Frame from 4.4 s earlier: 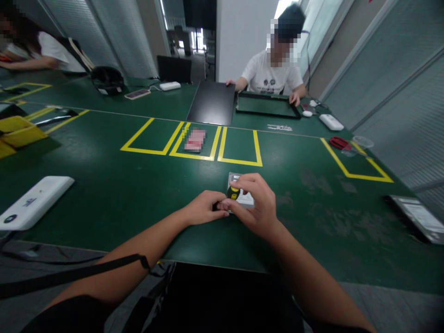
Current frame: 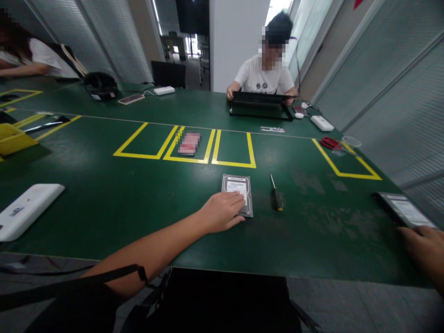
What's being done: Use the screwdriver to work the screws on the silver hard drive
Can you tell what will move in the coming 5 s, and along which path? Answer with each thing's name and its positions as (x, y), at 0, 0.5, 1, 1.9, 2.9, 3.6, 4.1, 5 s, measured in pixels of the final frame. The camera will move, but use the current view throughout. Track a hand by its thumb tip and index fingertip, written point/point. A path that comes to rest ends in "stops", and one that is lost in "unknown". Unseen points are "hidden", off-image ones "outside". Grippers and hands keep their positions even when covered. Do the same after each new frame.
black and yellow screwdriver: (276, 194) (276, 194) (276, 194) (276, 194) (277, 192) (276, 192) (276, 191) (300, 187)
left hand: (243, 219)/(245, 203) (243, 219)/(245, 203) (243, 219)/(245, 203) (238, 204)/(242, 197) (235, 201)/(239, 202) (254, 214)/(252, 214) (254, 215)/(253, 216) (252, 216)/(251, 215)

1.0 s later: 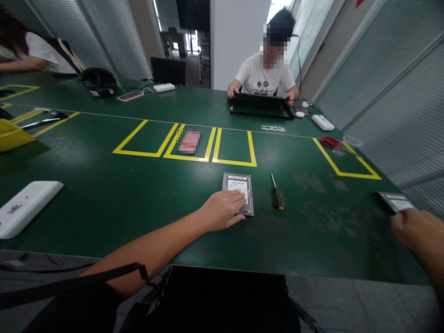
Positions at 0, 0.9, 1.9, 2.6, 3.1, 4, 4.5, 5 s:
black and yellow screwdriver: (277, 193) (277, 193) (278, 191) (277, 191) (277, 190) (302, 186) (287, 195) (281, 197)
left hand: (244, 218)/(246, 202) (240, 202)/(244, 195) (237, 200)/(241, 200) (256, 212)/(254, 212) (255, 214)/(254, 215) stops

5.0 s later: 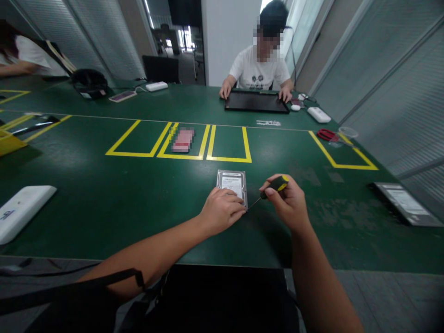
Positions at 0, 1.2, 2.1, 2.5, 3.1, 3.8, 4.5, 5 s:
black and yellow screwdriver: (269, 191) (261, 197) (262, 196) (261, 196) (258, 195) stops

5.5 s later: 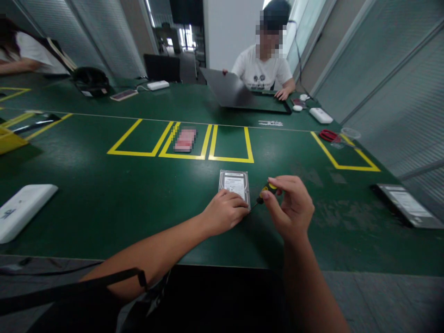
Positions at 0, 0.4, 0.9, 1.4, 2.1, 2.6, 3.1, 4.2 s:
black and yellow screwdriver: (264, 194) (265, 195) (282, 187) (283, 183) (286, 186) (280, 183) stops
silver hard drive: (234, 190) (234, 190) (234, 190) (234, 190) (234, 190) (234, 190) (231, 199) (242, 193)
left hand: (246, 214)/(248, 212) (246, 214)/(248, 213) (244, 215)/(246, 213) (243, 216)/(245, 213) (210, 177)/(217, 169) (215, 184)/(222, 162) (215, 200)/(220, 170) (211, 200)/(212, 186)
right hand: (266, 192)/(269, 182) (264, 194)/(271, 176) (283, 183)/(284, 172) (285, 187)/(276, 181) (294, 190)/(279, 183) (284, 188)/(273, 180) (223, 216)/(233, 175) (238, 210)/(243, 171)

